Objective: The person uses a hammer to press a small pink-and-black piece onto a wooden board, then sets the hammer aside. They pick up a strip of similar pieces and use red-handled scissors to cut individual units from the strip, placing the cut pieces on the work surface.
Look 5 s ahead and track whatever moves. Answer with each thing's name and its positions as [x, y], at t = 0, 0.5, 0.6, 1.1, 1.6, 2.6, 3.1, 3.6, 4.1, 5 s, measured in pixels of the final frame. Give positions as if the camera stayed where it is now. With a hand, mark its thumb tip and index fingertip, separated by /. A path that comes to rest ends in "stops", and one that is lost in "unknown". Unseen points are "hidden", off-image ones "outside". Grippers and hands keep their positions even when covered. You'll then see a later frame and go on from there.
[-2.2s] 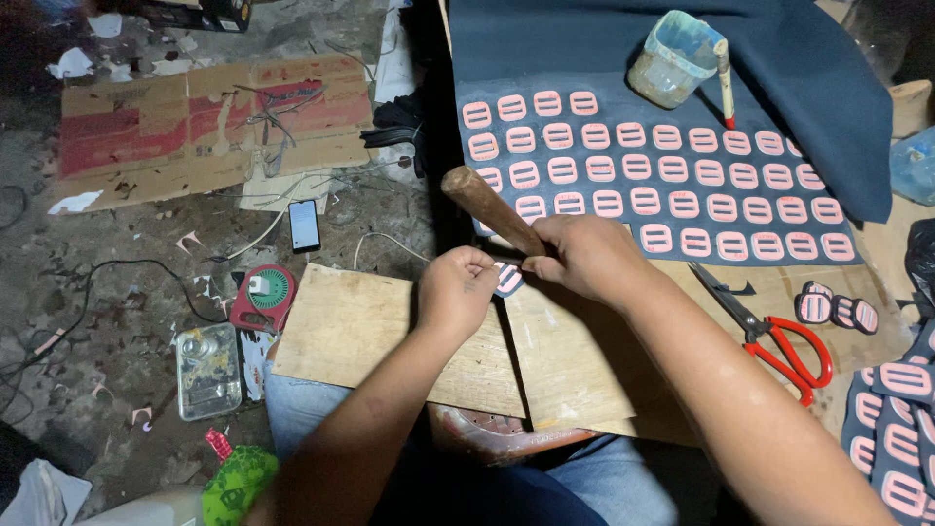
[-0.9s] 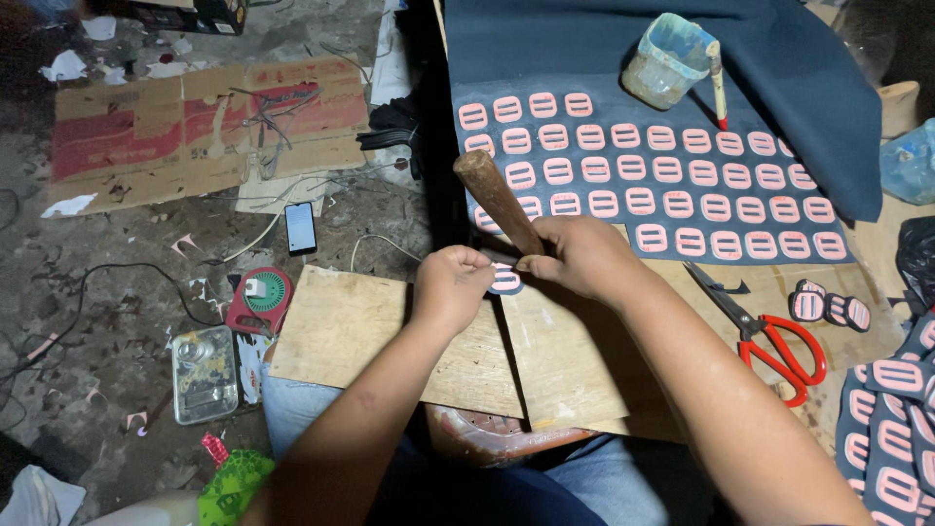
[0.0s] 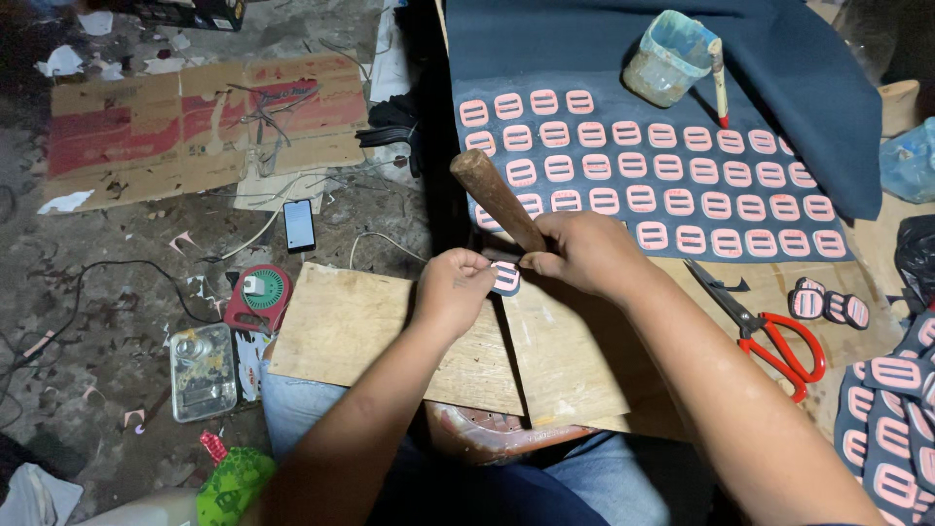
left hand: [501, 261]/[496, 261] [501, 266]/[495, 263] [502, 263]/[497, 257] [502, 258]/[497, 257] [499, 259]/[494, 260] [505, 261]/[498, 260] [500, 261]/[491, 258] [502, 263]/[495, 264] [502, 261]/[498, 259] [493, 256]/[482, 246]

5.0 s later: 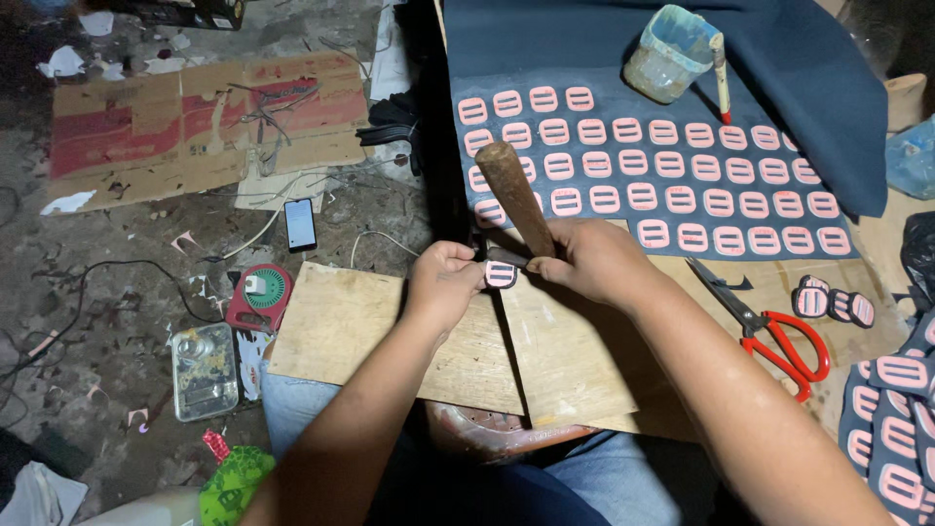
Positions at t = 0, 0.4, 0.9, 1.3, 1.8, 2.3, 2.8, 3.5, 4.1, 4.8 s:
wooden-handled hammer: [520, 206] [526, 207] [513, 200] [501, 202] [509, 210] [505, 213] [492, 215] [661, 258] [595, 448] [528, 385]
small pink-and-black buckle piece: [500, 273] [498, 273] [500, 273] [501, 275] [504, 276] [505, 277] [504, 277] [495, 295] [467, 369] [469, 378]
left hand: [494, 255]/[482, 245] [493, 253]/[497, 264] [501, 257]/[499, 254] [502, 256]/[499, 250] [506, 261]/[500, 265] [500, 263]/[493, 265] [502, 270]/[495, 268] [494, 293]/[483, 282] [469, 401]/[467, 381] [469, 402]/[469, 390]
right hand: [535, 270]/[538, 247] [534, 272]/[540, 252] [529, 265]/[535, 243] [527, 265]/[536, 245] [532, 269]/[537, 246] [536, 270]/[542, 248] [528, 270]/[527, 246] [587, 289]/[596, 265] [560, 460]/[556, 382] [517, 411]/[521, 353]

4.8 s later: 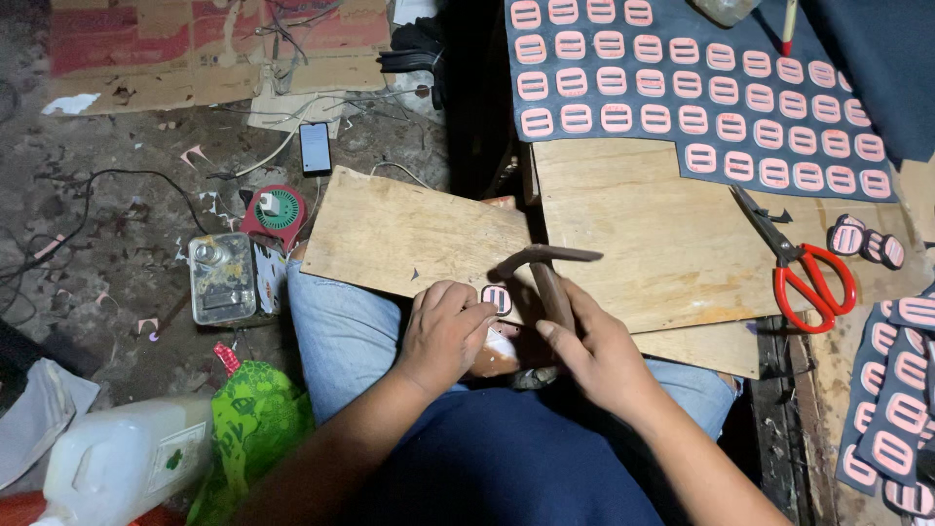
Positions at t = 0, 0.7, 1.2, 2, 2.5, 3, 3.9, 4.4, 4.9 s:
wooden-handled hammer: [557, 307] [544, 297] [539, 317] [552, 310] [528, 314] [533, 319] [541, 329] [563, 323] [547, 325]
left hand: [493, 323]/[494, 311] [490, 324]/[496, 312] [487, 327]/[490, 315] [501, 328]/[484, 300] [486, 323]/[483, 311] [494, 324]/[486, 310] [500, 323]/[488, 310] [494, 314]/[490, 304] [495, 315]/[485, 292]
right hand: [545, 330]/[551, 277] [535, 325]/[543, 268] [534, 344]/[547, 287] [550, 329]/[561, 285] [528, 335]/[531, 288] [529, 340]/[536, 290] [538, 346]/[539, 297] [557, 331]/[561, 284] [536, 335]/[541, 292]

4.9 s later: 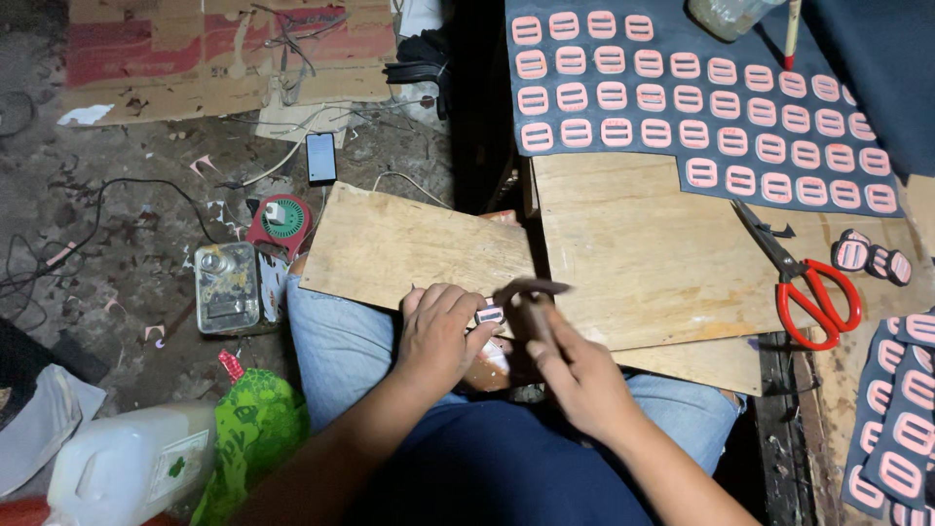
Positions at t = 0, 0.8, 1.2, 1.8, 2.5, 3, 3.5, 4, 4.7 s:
wooden-handled hammer: [546, 338] [598, 337] [633, 341] [621, 338] [614, 345] [610, 347] [619, 355] [652, 329] [649, 293]
small pink-and-black buckle piece: [489, 313] [510, 303] [530, 305] [538, 305] [535, 291] [540, 292] [532, 304] [531, 290] [553, 305]
left hand: [495, 327]/[484, 304] [511, 306]/[513, 300] [528, 299]/[533, 303] [540, 305]/[545, 300] [531, 291]/[513, 276] [530, 293]/[524, 271] [536, 299]/[524, 289] [524, 298]/[528, 285] [530, 323]/[536, 305]
right hand: [535, 348]/[541, 304] [595, 342]/[586, 308] [636, 343]/[627, 314] [621, 342]/[612, 309] [621, 341]/[611, 316] [612, 342]/[606, 319] [622, 346]/[611, 333] [638, 330]/[649, 294] [630, 297]/[652, 263]

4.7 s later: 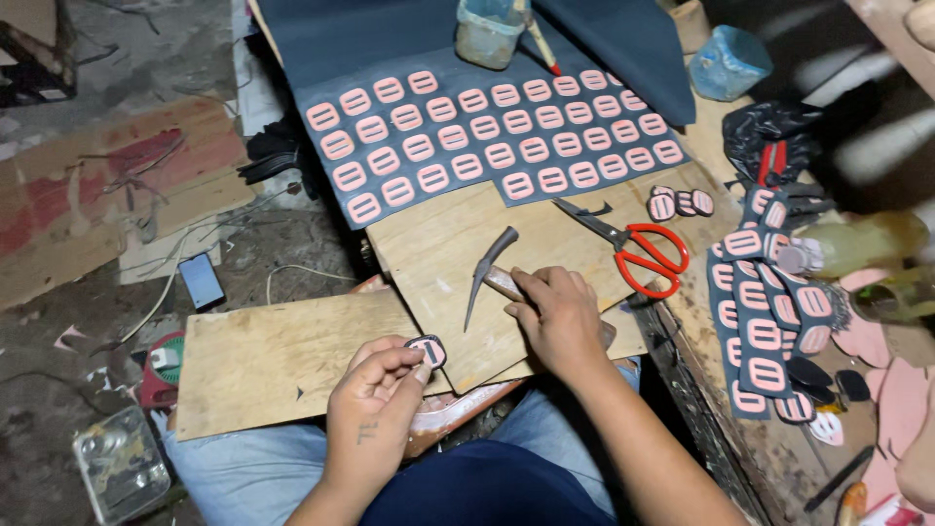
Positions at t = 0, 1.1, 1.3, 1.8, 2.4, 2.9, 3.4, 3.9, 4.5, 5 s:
small pink-and-black buckle piece: [425, 352] [689, 222] stops
dark strip with three pink buckles: [748, 244] [748, 244] [748, 244] [748, 244] [748, 244] [748, 244] [748, 244] [735, 243] [731, 246] [784, 234]
left hand: [422, 372]/[422, 353] [426, 377]/[424, 353] [452, 381]/[443, 341] [447, 366]/[437, 313] [449, 346]/[431, 288] [441, 343]/[428, 290] [434, 347]/[423, 293] [432, 349]/[420, 294] [430, 356]/[421, 298] [400, 358]/[375, 324]
right hand: [508, 308]/[513, 272] [675, 243]/[686, 232] [611, 298]/[613, 286] [549, 343]/[565, 310] [576, 324]/[588, 297] [705, 254]/[723, 246] [780, 245]/[774, 231] [709, 253]/[723, 218] [698, 261]/[726, 229] [785, 230]/[809, 212]

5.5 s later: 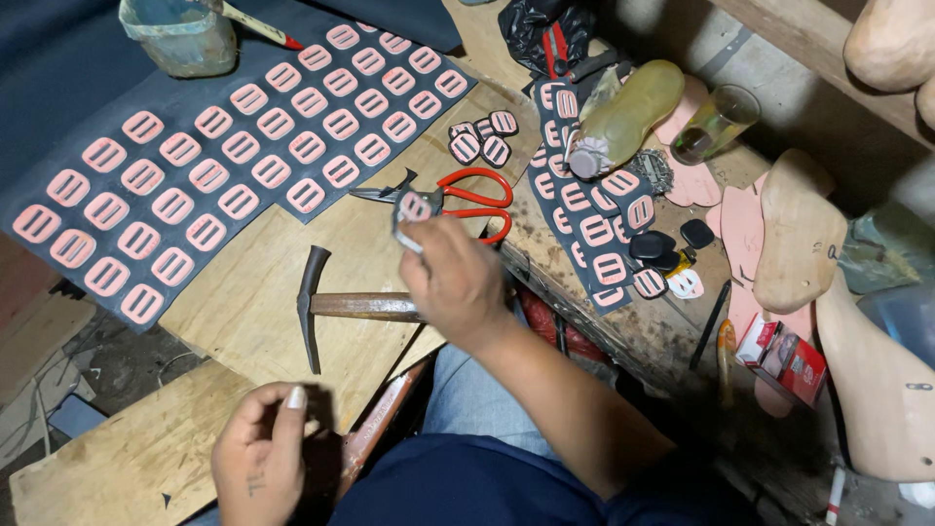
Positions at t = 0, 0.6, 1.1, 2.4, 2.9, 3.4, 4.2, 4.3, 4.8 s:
dark strip with three pink buckles: [413, 226] [317, 341] [337, 351] [342, 321] [341, 325] [316, 322] [323, 342] stops
red-handled scissors: [435, 200] [435, 200] [438, 197] [416, 377] [417, 372] [414, 375] [391, 385] stops
left hand: [300, 393]/[304, 385] [311, 368]/[320, 356] [309, 379]/[293, 353] [300, 458]/[296, 449] [337, 370]/[302, 336] [307, 365]/[316, 353] [310, 384]/[321, 371] [312, 384]/[322, 374] [313, 387]/[324, 378]
right hand: [412, 246]/[410, 226] [345, 385]/[346, 383] [451, 229]/[450, 218] [448, 374]/[437, 394] [450, 384]/[427, 387] [435, 393]/[432, 394] [408, 401]/[412, 401] [410, 397]/[413, 400] [418, 396]/[423, 400]

